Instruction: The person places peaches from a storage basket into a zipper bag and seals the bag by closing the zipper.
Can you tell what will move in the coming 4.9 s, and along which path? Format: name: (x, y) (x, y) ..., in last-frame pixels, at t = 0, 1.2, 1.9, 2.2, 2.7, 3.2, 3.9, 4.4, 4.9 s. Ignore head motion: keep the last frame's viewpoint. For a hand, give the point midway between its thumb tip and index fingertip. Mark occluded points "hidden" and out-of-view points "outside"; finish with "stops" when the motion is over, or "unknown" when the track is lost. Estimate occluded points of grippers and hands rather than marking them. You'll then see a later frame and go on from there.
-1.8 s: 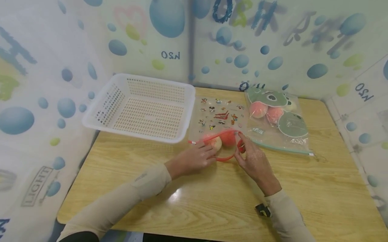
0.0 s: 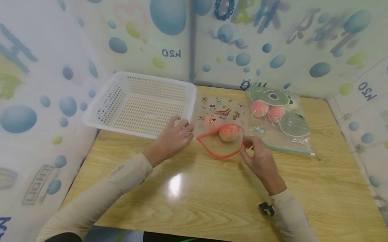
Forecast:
clear Mickey-print bag with red zipper: (221, 123) (226, 118) (230, 115) (230, 117) (231, 114) (229, 115) stops
pale yellow and pink peach: (212, 124) (221, 116) (224, 112) stops
reddish pink peach: (229, 133) (235, 124) (240, 117) (240, 117) hidden hidden hidden hidden hidden
left hand: (185, 134) (182, 119) (187, 121) (189, 124) (195, 126) (195, 128) (196, 129) (194, 129) (192, 130)
right hand: (241, 144) (259, 137) (273, 129) (266, 131) (207, 129) (199, 130) (202, 130) (205, 131) (208, 132)

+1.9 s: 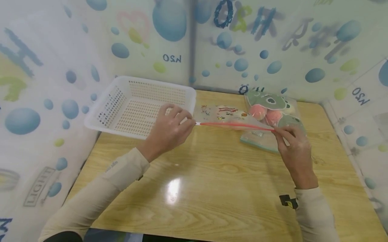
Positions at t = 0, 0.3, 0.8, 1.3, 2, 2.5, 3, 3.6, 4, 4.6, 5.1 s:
left hand: (188, 123) (189, 126) (196, 128) (196, 130) (196, 131) (195, 131) (192, 132) (192, 134) (192, 135) (198, 134) (196, 134)
right hand: (271, 132) (264, 133) (207, 131) (199, 132) (203, 132) (205, 133) (208, 134) (216, 135) (220, 137) (217, 136) (221, 135)

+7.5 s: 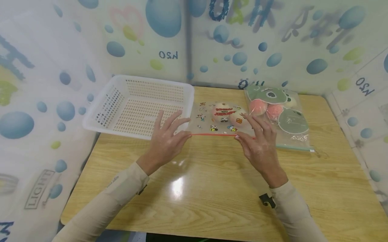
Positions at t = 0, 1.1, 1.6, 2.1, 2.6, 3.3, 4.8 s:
clear Mickey-print bag with red zipper: (225, 120) (224, 120) (223, 119) (224, 119) (224, 119) (224, 120) (223, 129)
left hand: (186, 134) (184, 134) (183, 133) (183, 134) (183, 133) (182, 135) (181, 153)
right hand: (234, 135) (241, 135) (244, 136) (248, 137) (251, 137) (256, 139) (255, 160)

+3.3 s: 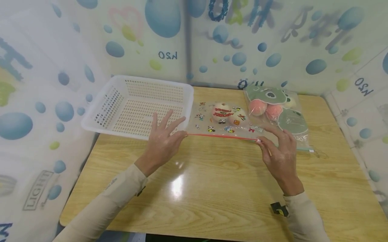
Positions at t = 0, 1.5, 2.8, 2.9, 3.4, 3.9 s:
clear Mickey-print bag with red zipper: (223, 121) (222, 129) (219, 137) stops
reddish pink peach: (238, 117) (238, 119) (234, 128) stops
left hand: (181, 135) (180, 153) (189, 170) (189, 170) (190, 167) (209, 156)
right hand: (255, 139) (254, 160) (244, 174) (244, 175) (241, 168) (224, 151)

